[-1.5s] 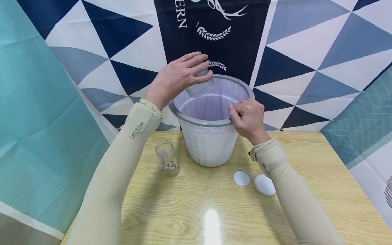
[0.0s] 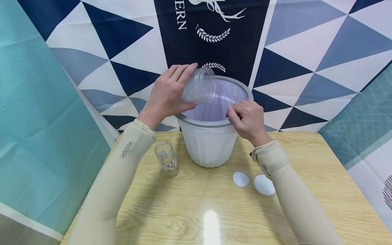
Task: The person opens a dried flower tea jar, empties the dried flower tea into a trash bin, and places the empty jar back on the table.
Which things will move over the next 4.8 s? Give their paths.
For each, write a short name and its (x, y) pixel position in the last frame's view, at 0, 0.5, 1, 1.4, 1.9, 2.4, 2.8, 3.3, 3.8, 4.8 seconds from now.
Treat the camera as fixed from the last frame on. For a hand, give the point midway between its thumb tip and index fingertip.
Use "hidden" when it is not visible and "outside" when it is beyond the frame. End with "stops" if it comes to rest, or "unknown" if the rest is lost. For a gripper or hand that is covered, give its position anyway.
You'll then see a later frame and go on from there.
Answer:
clear empty plastic jar: (198, 86) (191, 92) (187, 109) (183, 125) (182, 148) (178, 159) (185, 166) (189, 175) (190, 179) (189, 182)
left hand: (203, 85) (198, 92) (195, 108) (192, 123) (186, 148) (186, 158) (191, 166) (194, 175) (194, 181) (193, 182)
right hand: (237, 112) (232, 103) (218, 108) (202, 123) (194, 148) (193, 158) (197, 164) (200, 172) (200, 178) (200, 179)

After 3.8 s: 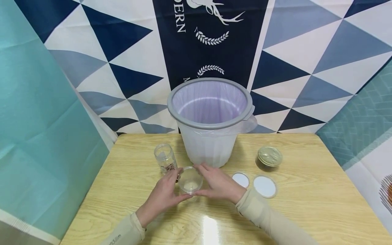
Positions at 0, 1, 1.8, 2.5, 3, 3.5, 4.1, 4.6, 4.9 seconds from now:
left hand: (193, 183) (192, 183) (189, 177) (186, 176) (183, 154) (195, 121) (233, 134) (257, 158) (256, 158)
right hand: (200, 179) (199, 180) (193, 173) (194, 172) (218, 167) (262, 143) (274, 150) (274, 154) (272, 157)

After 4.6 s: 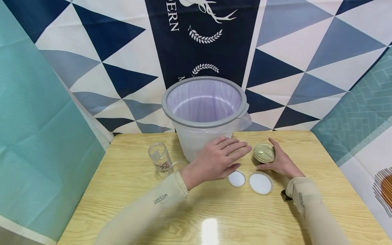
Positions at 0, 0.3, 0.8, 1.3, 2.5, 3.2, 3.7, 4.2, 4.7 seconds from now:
clear jar of dried flower tea: (263, 157) (263, 156) (269, 150) (266, 148) (214, 163) (212, 166) (213, 166) (212, 170) (212, 173)
gold metal jar lid: (265, 153) (264, 153) (271, 145) (266, 143) (208, 162) (205, 165) (203, 164) (203, 168) (205, 170)
left hand: (251, 156) (250, 156) (247, 153) (245, 155) (220, 163) (218, 165) stops
right hand: (270, 152) (268, 155) (274, 148) (268, 145) (217, 164) (214, 167) (212, 167) (211, 170) (210, 174)

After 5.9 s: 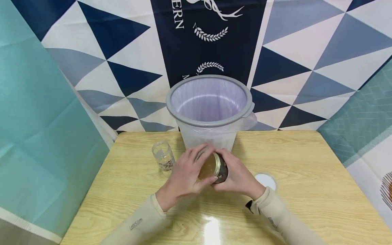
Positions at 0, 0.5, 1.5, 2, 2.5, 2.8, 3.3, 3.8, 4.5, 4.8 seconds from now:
left hand: (221, 161) (221, 164) (223, 166) (217, 162) (227, 173) (224, 167) (218, 162) (226, 174) (218, 163) (219, 164)

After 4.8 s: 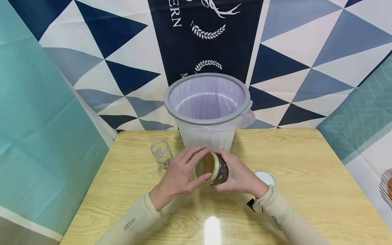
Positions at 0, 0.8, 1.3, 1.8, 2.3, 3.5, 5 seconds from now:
clear jar of dried flower tea: (218, 169) (218, 170) (218, 170) (218, 170) (219, 170) (219, 169) (223, 162)
gold metal jar lid: (207, 167) (206, 168) (207, 169) (207, 169) (207, 169) (202, 167) (164, 165)
left hand: (217, 162) (218, 163) (224, 168) (224, 165) (223, 167) (219, 161) (170, 168)
right hand: (217, 171) (217, 171) (217, 171) (217, 172) (218, 171) (218, 170) (226, 163)

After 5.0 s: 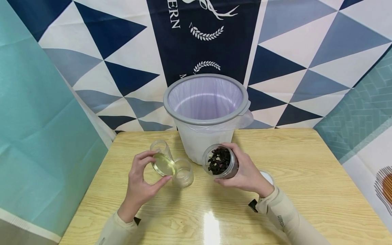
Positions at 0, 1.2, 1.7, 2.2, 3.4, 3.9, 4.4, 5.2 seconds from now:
clear jar of dried flower tea: (222, 161) (226, 160) (227, 160) (226, 160) (247, 133) (257, 116) (260, 114) (252, 87)
gold metal jar lid: (164, 165) (152, 175) (153, 178) stops
left hand: (169, 168) (154, 183) (157, 185) (160, 184) (163, 96) (178, 90) (178, 89) (180, 87)
right hand: (224, 163) (228, 161) (229, 161) (229, 161) (248, 135) (256, 117) (260, 114) (252, 87)

